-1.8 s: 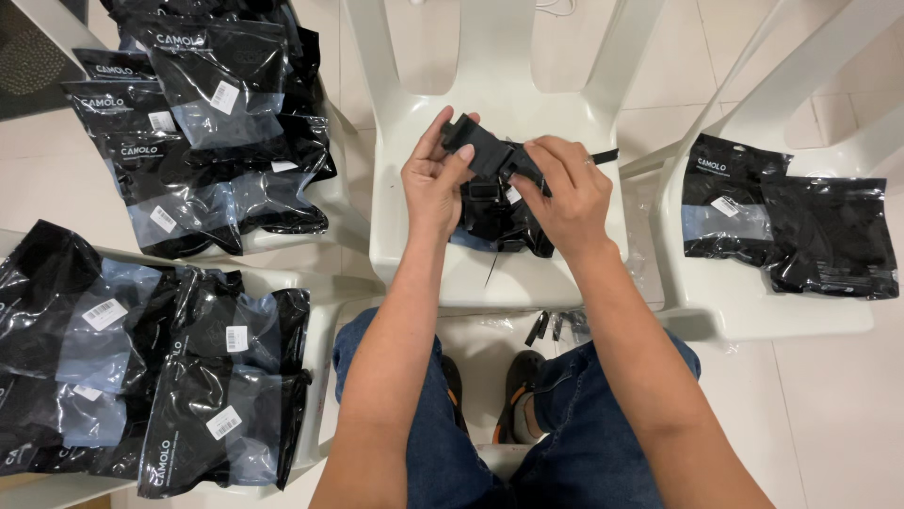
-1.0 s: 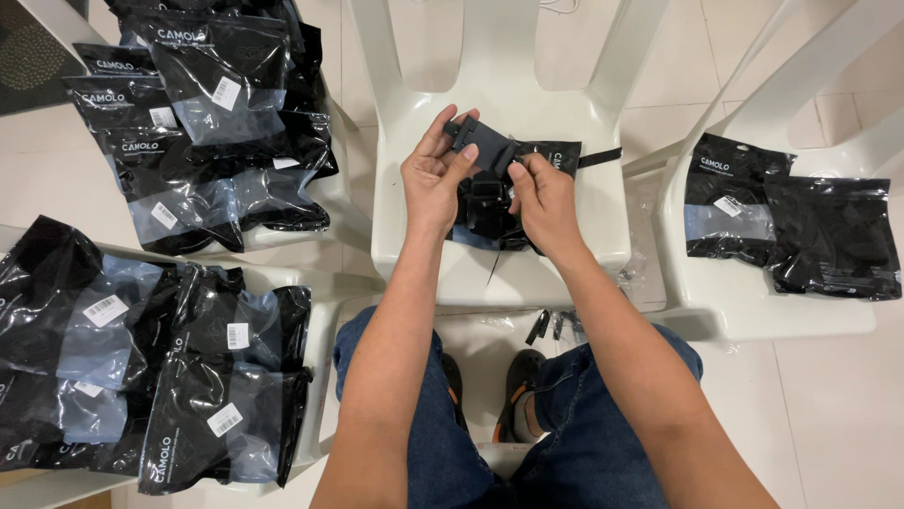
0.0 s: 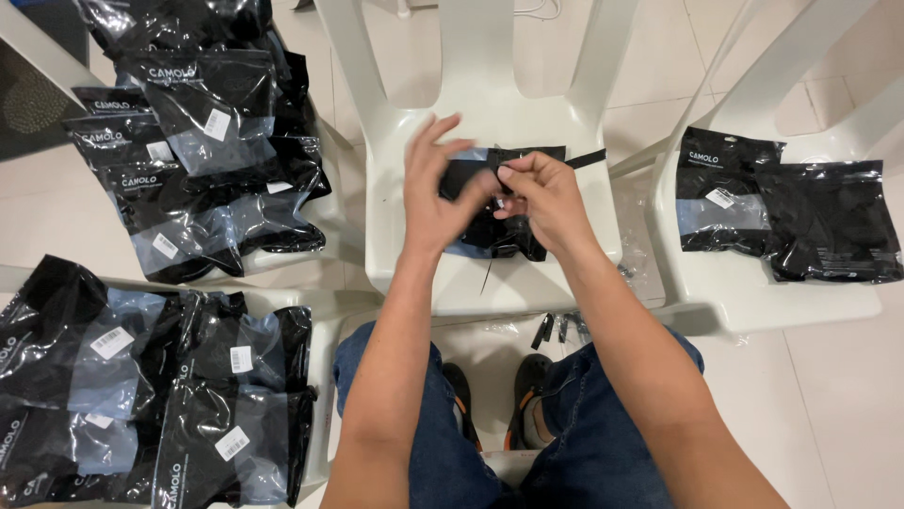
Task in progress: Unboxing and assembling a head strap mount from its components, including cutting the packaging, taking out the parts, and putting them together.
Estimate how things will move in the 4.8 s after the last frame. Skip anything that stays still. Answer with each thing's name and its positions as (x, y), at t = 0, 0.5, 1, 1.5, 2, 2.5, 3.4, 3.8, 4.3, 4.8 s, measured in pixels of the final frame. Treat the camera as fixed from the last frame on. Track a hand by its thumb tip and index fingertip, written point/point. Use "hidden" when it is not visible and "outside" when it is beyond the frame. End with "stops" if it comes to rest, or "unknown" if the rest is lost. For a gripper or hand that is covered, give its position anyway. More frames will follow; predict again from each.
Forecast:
black phone clamp with mount adapter: (483, 175) (480, 181) (481, 184) (487, 187) (500, 178) (503, 191) (481, 194) (493, 187) stops
left hand: (499, 174)/(472, 144) (485, 175)/(486, 162) (476, 175)/(484, 163) (482, 175)/(491, 165) (512, 209)/(475, 130) (501, 180)/(502, 165) (503, 211)/(502, 192) (503, 196)/(496, 173) (511, 187)/(501, 155) (503, 186)/(487, 146)
right hand: (500, 170)/(504, 172) (497, 171)/(494, 171) (488, 181)/(493, 175) (502, 180)/(492, 169) (500, 186)/(499, 168) (501, 197)/(508, 181) (473, 196)/(493, 180) (487, 188)/(507, 178) stops

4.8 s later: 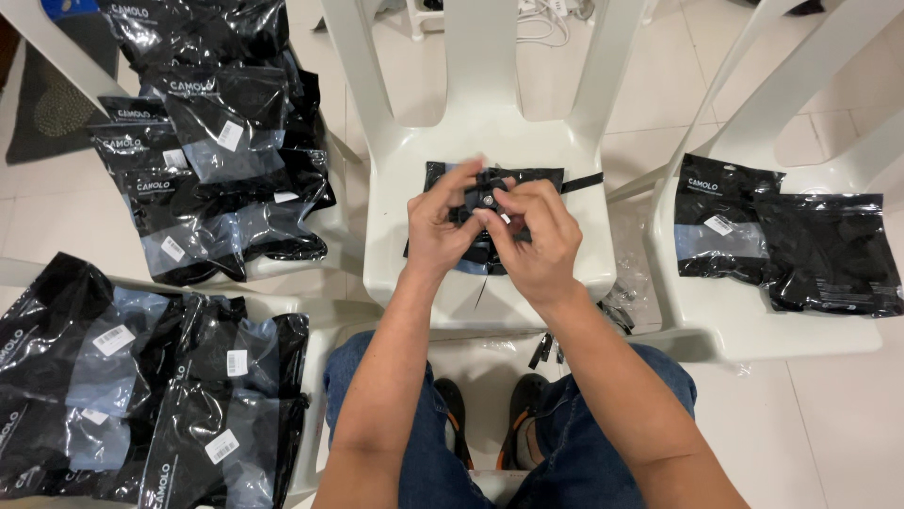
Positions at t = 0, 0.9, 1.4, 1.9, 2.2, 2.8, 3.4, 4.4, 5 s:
black phone clamp with mount adapter: (487, 202) (497, 205) (490, 203) (505, 198) (492, 202) (507, 191) (517, 179) (534, 188) (504, 220)
left hand: (496, 204)/(481, 165) (506, 199)/(493, 166) (491, 198)/(481, 171) (509, 219)/(492, 146) (475, 188)/(504, 170) (498, 198)/(519, 157) (510, 201)/(523, 158) (505, 216)/(508, 185) (490, 229)/(490, 194)
right hand: (482, 204)/(495, 193) (489, 208)/(509, 210) (483, 204)/(503, 199) (504, 198)/(514, 191) (489, 207)/(501, 200) (503, 195)/(519, 183) (514, 191)/(532, 169) (540, 218)/(568, 210) (539, 206)/(549, 181)

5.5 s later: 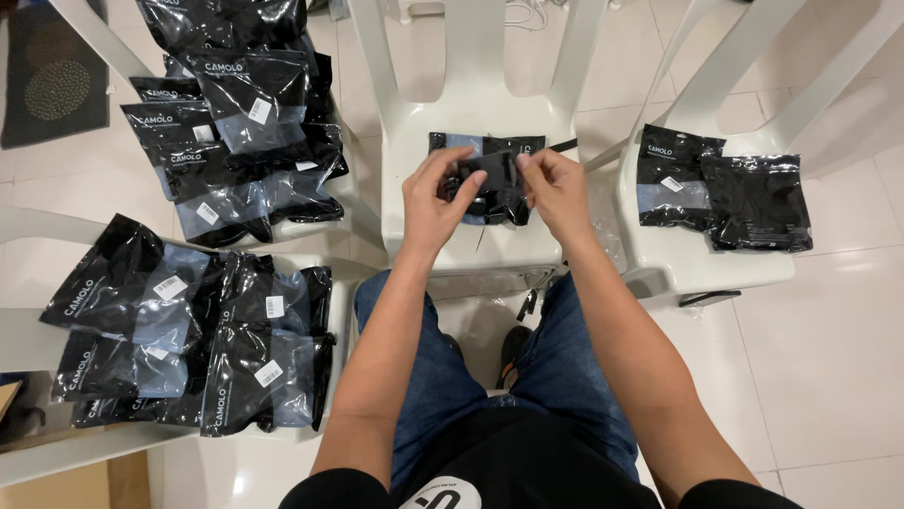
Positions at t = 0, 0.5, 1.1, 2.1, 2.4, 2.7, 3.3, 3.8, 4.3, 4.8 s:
black phone clamp with mount adapter: (490, 175) (486, 184) (483, 180) (499, 175) (492, 191) (498, 188) (505, 198) (503, 197) (507, 201) (467, 149)
left hand: (482, 171)/(473, 147) (483, 202)/(470, 162) (481, 201)/(467, 156) (458, 145)/(516, 147) (492, 132)/(522, 159) (490, 148)/(513, 168) (506, 185)/(529, 170) (500, 184)/(522, 164) (505, 185)/(526, 151) (476, 146)/(457, 126)
right hand: (524, 156)/(520, 175) (523, 161)/(510, 171) (522, 176)/(522, 152) (498, 214)/(519, 219) (525, 163)/(521, 128) (520, 162)/(518, 146) (531, 185)/(525, 168) (532, 176)/(523, 139) (535, 178)/(526, 159) (525, 172)/(535, 171)

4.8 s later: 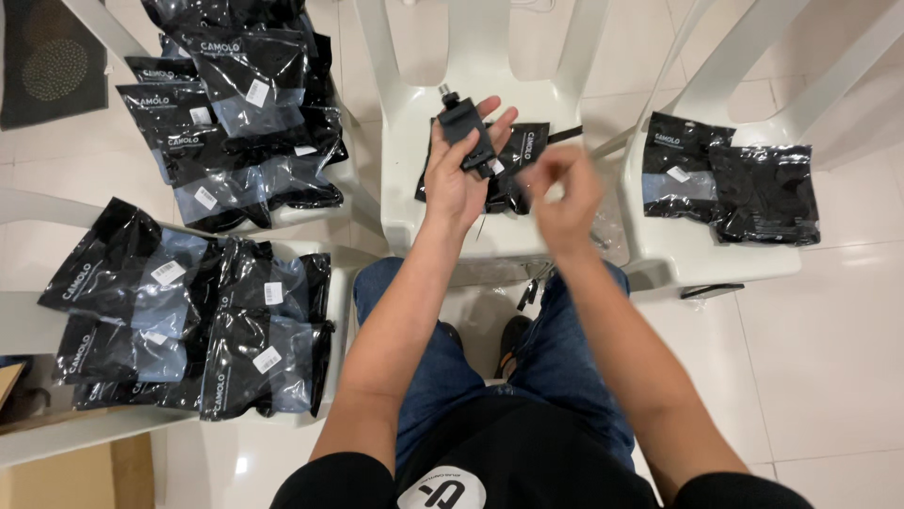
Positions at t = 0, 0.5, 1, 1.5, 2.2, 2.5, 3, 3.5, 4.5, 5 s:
black phone clamp with mount adapter: (468, 136) (481, 141) (479, 141) (480, 141) (449, 143) (448, 185) (449, 178) (452, 179) (460, 182) (460, 182)
black head strap: (440, 168) (440, 168) (440, 168) (440, 168) (440, 168) (466, 154) (441, 87) (473, 114) (468, 147) (429, 135)
left hand: (477, 133)/(458, 111) (491, 136)/(464, 120) (488, 138)/(460, 120) (488, 141)/(461, 120) (462, 141)/(448, 126) (460, 185)/(440, 170) (455, 182)/(445, 162) (503, 191)/(458, 140) (452, 117)/(446, 113) (408, 109)/(416, 95)
right hand: (527, 160)/(538, 160) (507, 168)/(514, 167) (504, 172)/(509, 166) (518, 163)/(507, 170) (531, 157)/(531, 154) (480, 187)/(487, 171) (503, 120)/(504, 122) (517, 117)/(514, 138) (517, 123)/(521, 149) (510, 152)/(517, 171)

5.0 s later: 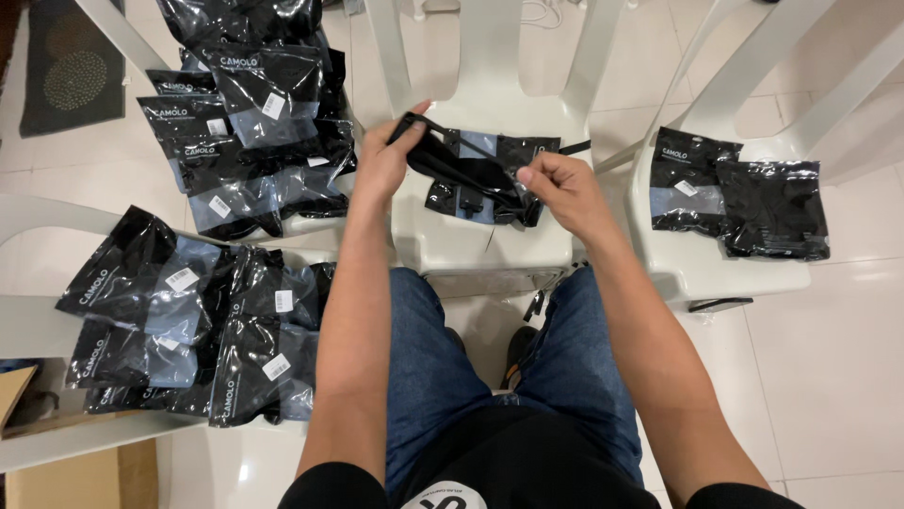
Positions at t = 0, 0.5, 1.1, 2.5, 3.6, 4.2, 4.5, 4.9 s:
black head strap: (463, 167) (469, 178) (461, 135) (484, 143) (477, 119) (481, 131) (495, 153) (480, 152)
left hand: (423, 126)/(431, 112) (450, 139)/(465, 121) (414, 120)/(420, 76) (450, 150)/(456, 147) (476, 110)/(487, 91) (462, 112)/(480, 105) (478, 105)/(492, 88) (491, 108)/(484, 95)
right hand: (523, 168)/(529, 188) (501, 190)/(510, 182) (477, 208)/(494, 198) (545, 130)/(531, 141) (519, 144)/(543, 101) (508, 130)/(512, 68) (504, 103)/(490, 79) (499, 105)/(484, 87)

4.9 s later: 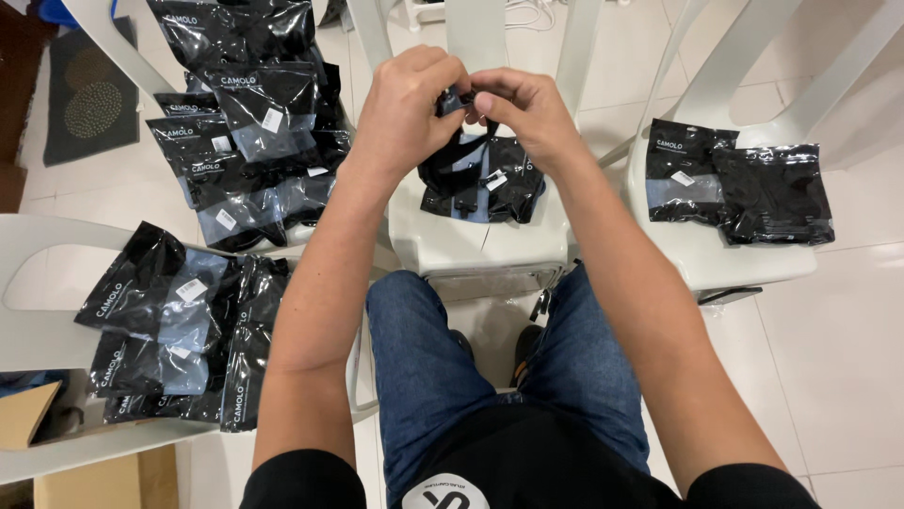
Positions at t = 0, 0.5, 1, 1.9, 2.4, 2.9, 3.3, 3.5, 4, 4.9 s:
black head strap: (458, 147) (440, 143) (430, 141) (476, 117) (491, 113) (487, 91) (513, 115) (481, 99) (431, 109) (491, 107)
left hand: (467, 105)/(458, 92) (429, 90)/(419, 89) (383, 85)/(375, 92) (474, 172)/(484, 160) (508, 158)/(501, 163) (489, 128)/(436, 72) (493, 127)/(483, 107) (445, 62)/(424, 78) (357, 50)/(353, 67) (478, 153)/(479, 151)
right hand: (474, 101)/(461, 86) (479, 110)/(471, 112) (490, 125)/(480, 125) (449, 72)/(506, 81) (478, 33)/(498, 44) (500, 26)/(500, 26) (527, 26)/(523, 16) (500, 55)/(502, 63) (492, 90)/(493, 90) (477, 44)/(497, 63)

